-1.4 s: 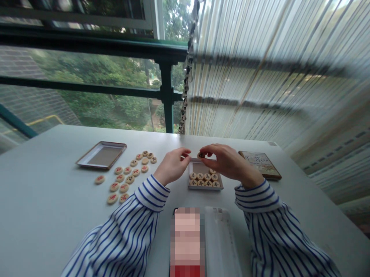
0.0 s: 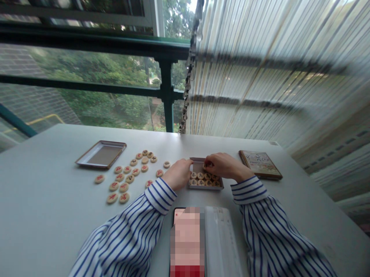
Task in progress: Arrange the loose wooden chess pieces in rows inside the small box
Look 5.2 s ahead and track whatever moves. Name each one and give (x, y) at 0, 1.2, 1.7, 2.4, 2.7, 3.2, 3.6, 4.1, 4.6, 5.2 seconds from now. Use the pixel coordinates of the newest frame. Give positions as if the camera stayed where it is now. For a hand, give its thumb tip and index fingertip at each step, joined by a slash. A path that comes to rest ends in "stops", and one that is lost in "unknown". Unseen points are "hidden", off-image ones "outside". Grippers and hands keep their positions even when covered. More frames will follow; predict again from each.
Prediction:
left hand: (190, 171)/(194, 164) (190, 171)/(194, 164) (189, 171)/(194, 164) (189, 171)/(194, 164) (189, 171)/(194, 164) (189, 171)/(195, 164) (189, 171)/(194, 164) (189, 171)/(194, 164) (189, 168)/(193, 160) (190, 159)/(190, 156)
right hand: (206, 168)/(206, 166) (207, 169)/(206, 169) (208, 169)/(205, 169) (209, 170)/(206, 171) (210, 170)/(206, 171) (210, 170)/(206, 170) (210, 170)/(206, 170) (215, 164)/(210, 165) (213, 158)/(212, 159) (209, 147)/(207, 146)

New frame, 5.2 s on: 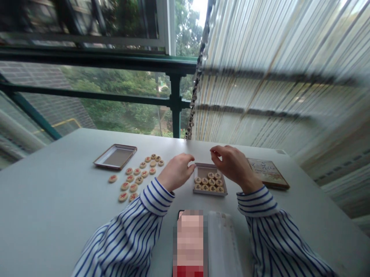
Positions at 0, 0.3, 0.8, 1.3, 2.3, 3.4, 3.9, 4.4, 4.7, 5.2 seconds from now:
round wooden chess piece with black character: (139, 180) (139, 180) (139, 180) (139, 180) (140, 177) (164, 176) (188, 167) (204, 159) stops
left hand: (195, 164)/(195, 161) (176, 164)/(177, 161) (137, 171)/(137, 169) (137, 181)/(140, 173) (140, 179)/(143, 172) (166, 178)/(166, 169) (190, 170)/(190, 159) (207, 164)/(209, 152) (204, 165)/(205, 155) (205, 165)/(205, 153)
right hand: (214, 153)/(211, 152) (209, 154)/(205, 151) (196, 163)/(192, 157) (167, 176)/(165, 174) (159, 183)/(157, 179) (201, 166)/(197, 162) (210, 162)/(206, 163) (213, 157)/(209, 159) (210, 160)/(207, 161) (206, 163)/(205, 162)

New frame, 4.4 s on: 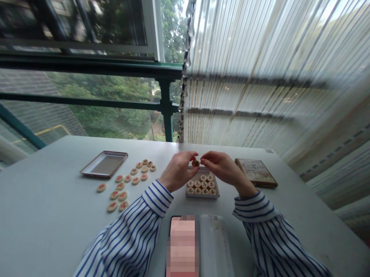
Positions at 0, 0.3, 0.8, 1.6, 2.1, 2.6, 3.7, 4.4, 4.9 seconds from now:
right hand: (203, 160)/(200, 162) (201, 164)/(199, 165) (197, 166)/(196, 166) stops

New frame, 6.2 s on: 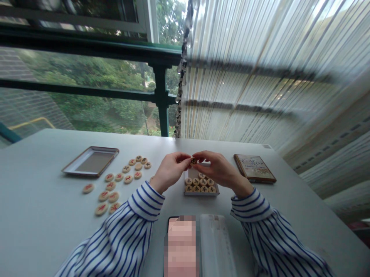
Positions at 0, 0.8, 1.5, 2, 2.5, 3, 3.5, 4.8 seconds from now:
round wooden chess piece with black character: (194, 162) (196, 165) (195, 172) (195, 173) stops
left hand: (194, 159)/(194, 159) (187, 166)/(189, 162) (185, 171)/(189, 166) (185, 172)/(189, 166) (185, 172)/(189, 166) (185, 172)/(189, 166) (185, 172)/(189, 166) (169, 151)/(170, 145)
right hand: (195, 166)/(191, 159) (197, 169)/(194, 165) (195, 173)/(194, 171) (194, 174)/(195, 174) (195, 174)/(196, 175) (197, 175)/(196, 176) (197, 175)/(195, 176) (204, 159)/(201, 160)

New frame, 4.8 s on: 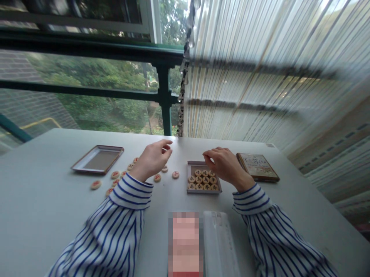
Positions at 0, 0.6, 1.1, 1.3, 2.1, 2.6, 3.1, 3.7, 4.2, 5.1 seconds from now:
round wooden chess piece with black character: (165, 168) (165, 168) (165, 168) (165, 168) (165, 168) (165, 167) (166, 164) (173, 162) (179, 162) (186, 163)
left hand: (172, 149)/(174, 143) (167, 144)/(167, 139) (165, 165)/(166, 156) (166, 169)/(168, 158) (167, 172)/(165, 171) (166, 169)/(164, 172) (166, 167)/(167, 165) (176, 165)/(175, 160) (182, 166)/(181, 160) (187, 167)/(186, 164)
right hand: (207, 157)/(204, 158) (209, 152)/(204, 151) (200, 159)/(196, 158) (197, 161)/(194, 159) (196, 164)/(193, 163) (196, 163)/(194, 162) (196, 164)/(195, 164) (196, 164)/(194, 164) (197, 164)/(194, 164) (195, 164)/(191, 163)

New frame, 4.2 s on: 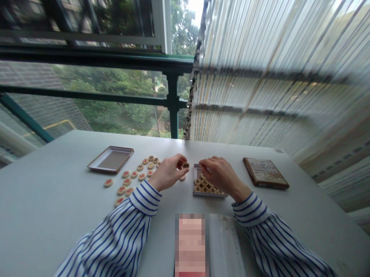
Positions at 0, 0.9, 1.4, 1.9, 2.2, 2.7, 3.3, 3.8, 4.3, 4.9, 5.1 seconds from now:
round wooden chess piece with black character: (186, 165) (192, 165) (195, 165) (193, 164) (193, 165) (194, 165) (199, 162) (199, 161) (198, 172) (197, 175) (197, 175)
left hand: (189, 169)/(187, 163) (194, 169)/(192, 167) (194, 165)/(193, 167) (194, 162)/(193, 163) (194, 162)/(194, 164) (193, 162)/(193, 165) (193, 168)/(194, 165) (198, 188)/(199, 175) (197, 196)/(195, 179) (196, 195)/(193, 182) (196, 194)/(193, 183)
right hand: (203, 167)/(200, 167) (201, 167)/(197, 166) (199, 167)/(196, 167) (197, 169)/(193, 163) (196, 170)/(192, 164) (195, 171)/(192, 163) (202, 168)/(199, 162) (201, 165)/(199, 162) (199, 173)/(197, 170) (198, 175)/(198, 174) (198, 175)/(197, 174)

